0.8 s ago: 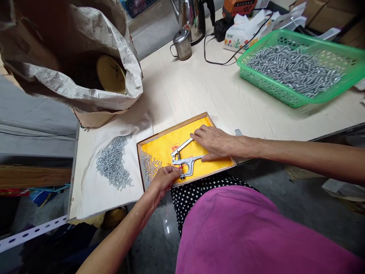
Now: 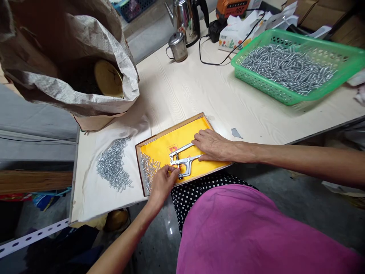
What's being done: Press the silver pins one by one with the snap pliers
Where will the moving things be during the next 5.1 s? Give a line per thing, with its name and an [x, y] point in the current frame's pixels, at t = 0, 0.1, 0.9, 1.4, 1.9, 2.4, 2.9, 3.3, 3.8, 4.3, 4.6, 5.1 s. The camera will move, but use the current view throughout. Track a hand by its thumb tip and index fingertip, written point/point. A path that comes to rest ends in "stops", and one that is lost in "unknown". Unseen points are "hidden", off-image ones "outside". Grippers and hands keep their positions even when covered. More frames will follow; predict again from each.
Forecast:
silver snap pliers: [184, 158] [185, 158] [191, 155] [190, 155] [178, 156] [176, 157] [185, 150] [188, 149] stops
left hand: [182, 169]/[177, 174] [184, 170]/[174, 162] [197, 159]/[192, 157] [193, 161]/[187, 148] [163, 178]/[165, 172] [163, 174]/[161, 172] [170, 174]/[172, 178] [174, 164]/[175, 167] [176, 163]/[179, 166] [184, 161]/[181, 165] [189, 159]/[183, 166] [190, 159]/[183, 169]
right hand: [197, 157]/[197, 147] [198, 157]/[196, 147] [199, 155]/[200, 157] [197, 162]/[197, 150] [191, 155]/[189, 156] [188, 161]/[189, 153] [209, 147]/[207, 151] [212, 147]/[208, 149] [211, 146]/[207, 149] [208, 147]/[206, 150] stops

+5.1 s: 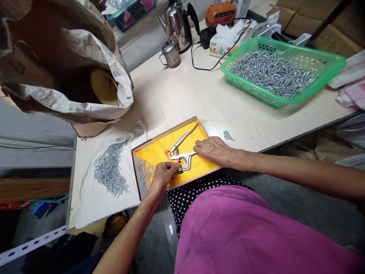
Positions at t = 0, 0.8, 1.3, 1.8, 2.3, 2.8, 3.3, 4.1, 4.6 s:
silver snap pliers: [183, 154] [183, 155] [190, 153] [189, 152] [186, 153] [169, 160] [179, 152] [179, 161] [179, 161]
left hand: [184, 162]/[178, 172] [183, 164]/[177, 174] [193, 157]/[189, 142] [192, 158]/[188, 153] [190, 159]/[185, 149] [145, 170]/[149, 169] [166, 175]/[167, 175] [118, 160]/[123, 161] [173, 171]/[174, 172]
right hand: [201, 151]/[200, 154] [196, 154]/[193, 143] [195, 158]/[190, 144] [195, 150]/[196, 151] [193, 153]/[190, 149] [184, 158]/[184, 162] [192, 154]/[199, 156] [190, 161]/[195, 161] [191, 158]/[194, 160]

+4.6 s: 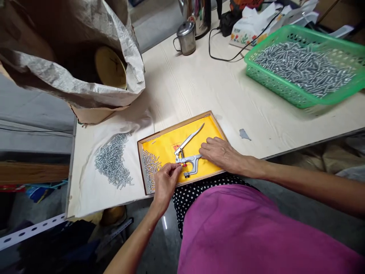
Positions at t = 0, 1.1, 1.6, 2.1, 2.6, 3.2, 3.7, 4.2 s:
left hand: [182, 167]/[183, 167] [189, 165]/[185, 170] [188, 167]/[185, 173] [187, 168]/[185, 173] [188, 170]/[187, 175] [194, 177]/[198, 176] [188, 170]/[188, 172] [188, 169]/[186, 175]
right hand: [202, 154]/[204, 157] [203, 154]/[204, 157] [204, 154]/[204, 157] [191, 135]/[191, 138] [193, 134]/[193, 137] [195, 134]/[194, 136] [190, 132]/[192, 135] [190, 134]/[189, 135]

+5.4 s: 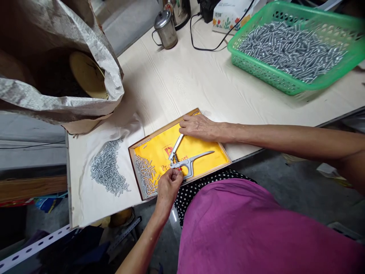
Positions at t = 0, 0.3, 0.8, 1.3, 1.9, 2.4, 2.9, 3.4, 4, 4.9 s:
silver snap pliers: [183, 159] [184, 159] [183, 159] [183, 160] [191, 155] [186, 153] [172, 162] [182, 159] [180, 159] [179, 159]
left hand: [182, 174]/[181, 179] [182, 173]/[181, 179] [182, 173]/[181, 178] [185, 171]/[179, 166] [194, 158]/[191, 149] [191, 159]/[189, 151] [174, 175]/[177, 171] [115, 169]/[115, 171] [115, 168]/[117, 169] [180, 169]/[175, 175]
right hand: [185, 130]/[186, 134] [193, 159]/[192, 154] [196, 160]/[181, 138] [196, 158]/[194, 145] [197, 151]/[198, 150] [192, 158]/[189, 144] [176, 140]/[180, 141] [188, 137]/[194, 135] [190, 162]/[192, 159] [191, 155]/[193, 159]

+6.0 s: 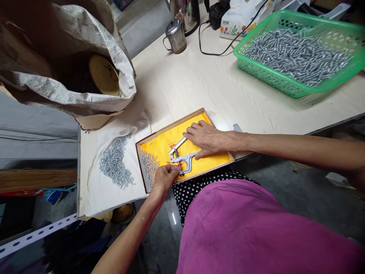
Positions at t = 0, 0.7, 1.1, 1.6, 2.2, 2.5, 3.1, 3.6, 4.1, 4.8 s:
silver snap pliers: [183, 156] [191, 150] [195, 154] [185, 154] [178, 156] [174, 151] [187, 146] [187, 146] [187, 146] [183, 146]
left hand: [184, 165]/[180, 174] [195, 159]/[191, 142] [196, 159]/[194, 154] [187, 158]/[181, 145] [166, 168]/[168, 170] [169, 167]/[170, 170] [175, 170]/[176, 175] [181, 173]/[175, 170] [170, 171]/[172, 174] [177, 167]/[177, 172]
right hand: [194, 157]/[188, 139] [199, 155]/[194, 144] [198, 155]/[199, 152] [195, 161]/[188, 143] [189, 155]/[193, 157] [186, 149]/[189, 150] [200, 144]/[202, 146] [199, 144]/[202, 146] [200, 144]/[202, 147] [177, 172]/[177, 164]

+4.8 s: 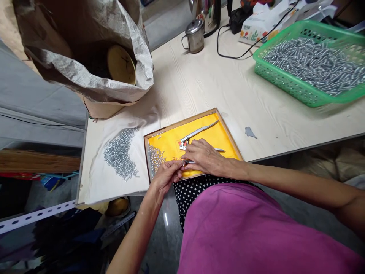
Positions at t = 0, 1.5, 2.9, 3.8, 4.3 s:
silver snap pliers: [193, 142] [193, 148] [198, 148] stops
left hand: [186, 161]/[185, 167] [193, 158]/[186, 163] [201, 157]/[198, 139] [200, 151]/[198, 151] [201, 151]/[198, 152]
right hand: [184, 167]/[185, 160] [209, 149]/[210, 152] [207, 154]/[203, 141] [203, 146]/[205, 147] [202, 149]/[206, 149]

